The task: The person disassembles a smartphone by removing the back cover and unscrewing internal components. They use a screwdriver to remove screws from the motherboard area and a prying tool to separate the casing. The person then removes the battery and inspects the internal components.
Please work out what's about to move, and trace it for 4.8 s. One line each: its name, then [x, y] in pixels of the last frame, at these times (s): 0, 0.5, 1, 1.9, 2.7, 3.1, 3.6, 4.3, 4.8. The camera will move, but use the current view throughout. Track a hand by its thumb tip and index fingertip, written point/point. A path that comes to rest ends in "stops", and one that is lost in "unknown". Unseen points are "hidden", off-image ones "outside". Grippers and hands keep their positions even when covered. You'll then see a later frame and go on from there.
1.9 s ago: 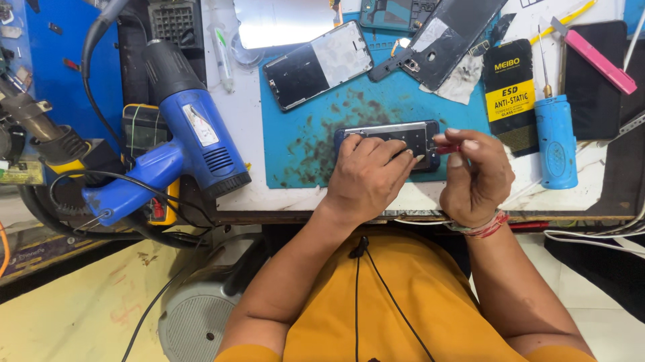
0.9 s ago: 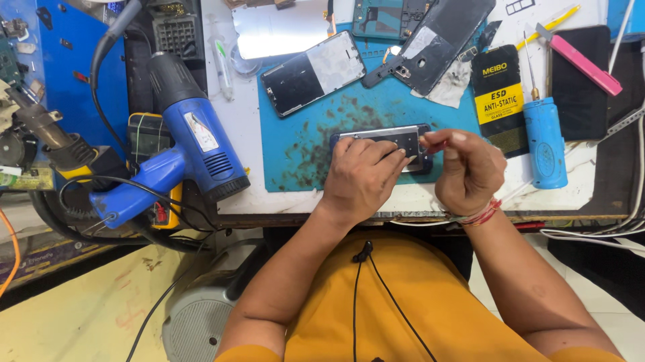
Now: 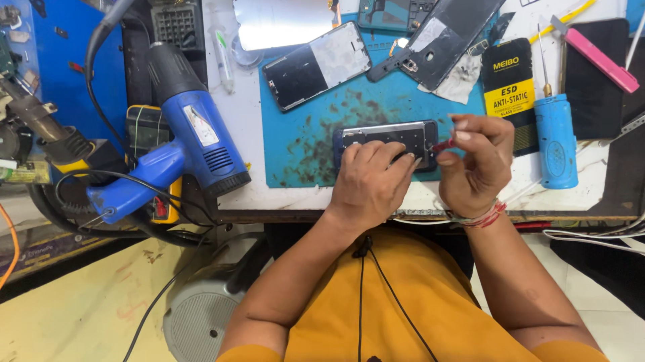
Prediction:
red precision screwdriver: [446, 145] [446, 144] [469, 142] [458, 169] [449, 157] [452, 155] [456, 153] [471, 159] [465, 162]
left hand: [412, 168]/[409, 159] [412, 168]/[409, 159] [421, 172]/[414, 150] [413, 170]/[409, 163] [416, 171]/[405, 167] [413, 170]/[403, 167] [417, 176]/[412, 165] [422, 181]/[419, 165] [408, 166]/[402, 155]
right hand: [448, 143]/[456, 134] [458, 144]/[460, 133] [480, 143]/[504, 122] [452, 168]/[474, 164] [462, 155]/[466, 143] [456, 157]/[468, 143] [467, 152]/[473, 137] [483, 159]/[520, 142] [466, 165]/[498, 150]

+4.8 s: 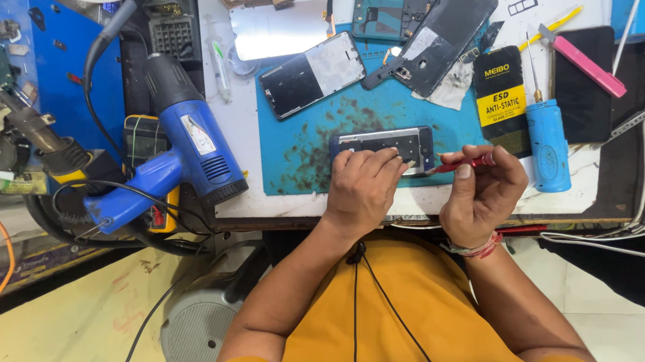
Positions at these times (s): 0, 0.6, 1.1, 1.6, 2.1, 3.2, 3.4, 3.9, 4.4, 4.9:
red precision screwdriver: [462, 165] [444, 172] [431, 174] [438, 167] [443, 165] [473, 137] [458, 136] [456, 140] [424, 138] [436, 134]
left hand: [405, 169]/[399, 159] [408, 167]/[402, 160] [382, 130]/[393, 107] [404, 177]/[397, 168] [400, 177]/[395, 168] [406, 184]/[404, 170] stops
right hand: [462, 168]/[493, 153] [445, 174]/[454, 166] [435, 176]/[440, 166] [447, 168]/[445, 160] [446, 171]/[456, 155] [477, 140]/[515, 123] [461, 140]/[491, 124] [458, 146]/[488, 133] [429, 141]/[433, 132] [444, 135]/[449, 120]

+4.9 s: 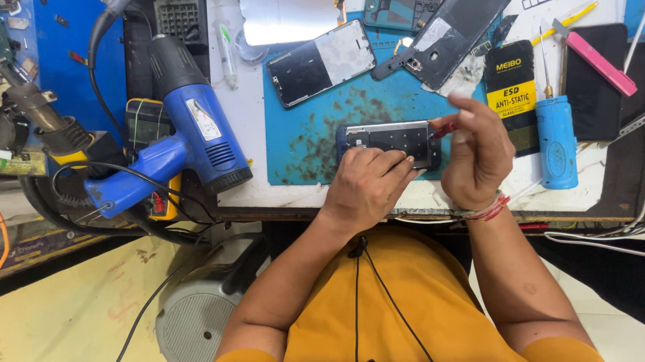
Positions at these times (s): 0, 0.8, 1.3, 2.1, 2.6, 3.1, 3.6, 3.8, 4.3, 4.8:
red precision screwdriver: [446, 129] [493, 148] [515, 152] [444, 157] [434, 157] [423, 165] [397, 174] [403, 164] [412, 161] [413, 159]
opened dark blue smartphone: [389, 148] [389, 148] [389, 153] [425, 146] stops
left hand: [412, 177]/[410, 162] [424, 162]/[423, 147] [368, 181]/[335, 109] [396, 181]/[382, 115] stops
right hand: [455, 130]/[461, 114] [512, 146]/[556, 133] [529, 150]/[576, 137] [440, 161]/[469, 140] [433, 161]/[458, 142] [417, 170]/[437, 164] [398, 177]/[396, 172] [405, 166]/[405, 159] [415, 164]/[413, 155] [415, 165]/[421, 150]

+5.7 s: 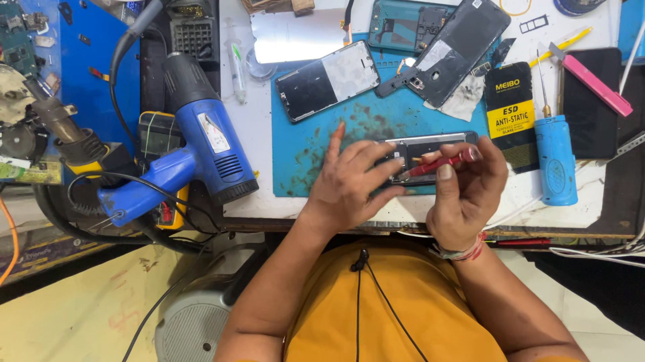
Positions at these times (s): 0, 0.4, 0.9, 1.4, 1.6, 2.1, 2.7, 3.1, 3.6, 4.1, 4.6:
red precision screwdriver: [435, 165] [434, 145] [428, 147] [407, 149] [407, 145] [409, 147] [410, 146] [409, 146] [417, 136] [435, 132] [420, 137]
left hand: [400, 192]/[396, 163] [386, 171]/[386, 160] [384, 171]/[385, 159] [382, 168]/[382, 157] [376, 146]/[389, 125] [379, 155]/[377, 118] [379, 159]/[380, 132] [380, 158]/[381, 132] [381, 160]/[382, 134] [369, 145]/[369, 136] [378, 156]/[380, 141]
right hand: [443, 168]/[474, 144] [443, 148]/[468, 124] [437, 153]/[458, 130] [404, 152]/[410, 143] [404, 155]/[411, 143] [414, 149]/[413, 137] [414, 148]/[416, 132] [415, 148]/[414, 135] [422, 145]/[430, 125] [442, 134]/[465, 116] [413, 138]/[428, 133]

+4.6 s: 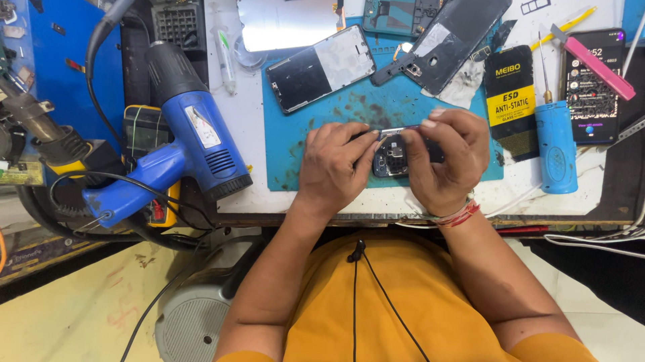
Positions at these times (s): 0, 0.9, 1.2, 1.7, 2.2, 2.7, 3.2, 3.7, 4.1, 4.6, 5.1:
red precision screwdriver: [419, 128] [404, 120] [406, 120] [409, 116] [418, 116] [416, 112] [385, 135] [386, 126] [394, 126] [387, 131] [389, 123]
left hand: [376, 147]/[377, 132] [376, 147]/[376, 135] [375, 148]/[375, 135] [375, 148]/[376, 136] [379, 147]/[379, 131] [358, 131]/[359, 125] [362, 136]/[363, 127] [367, 143]/[366, 132] [367, 147]/[368, 136] stops
right hand: [412, 128]/[428, 123] [411, 117]/[405, 101] [408, 117]/[405, 99] [408, 118]/[412, 98] [426, 114]/[440, 87] [423, 116]/[446, 93] [376, 138]/[387, 130] [386, 130]/[394, 122] [391, 125]/[402, 119] [386, 135]/[394, 129] [393, 124]/[397, 114]

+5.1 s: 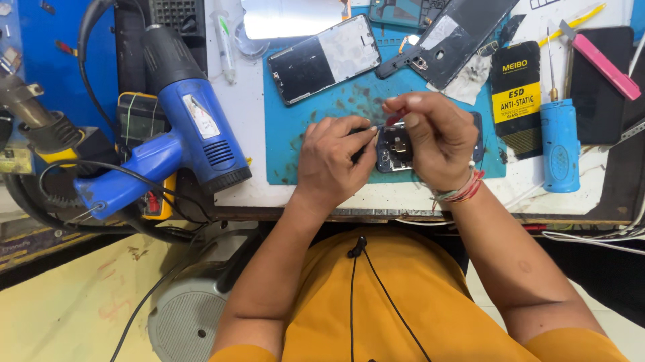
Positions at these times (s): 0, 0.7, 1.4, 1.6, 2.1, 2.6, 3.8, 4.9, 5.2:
red precision screwdriver: [397, 116] [392, 117] [387, 112] [388, 113] [389, 114] [403, 110] [412, 132] [393, 129] [384, 132]
left hand: [372, 146]/[375, 132] [389, 116]/[396, 100] [402, 180]/[359, 94] [400, 180]/[351, 93] [402, 182]/[352, 93] [400, 180]/[354, 90] [369, 148]/[374, 118] [390, 181]/[381, 114] [390, 174]/[375, 104]
right hand: [401, 118]/[406, 106] [385, 126]/[390, 120] [388, 117]/[389, 104] [386, 116]/[387, 103] [393, 114]/[392, 99] [416, 103]/[429, 75] [422, 138]/[437, 119] [396, 133]/[392, 120] [389, 134]/[388, 119]

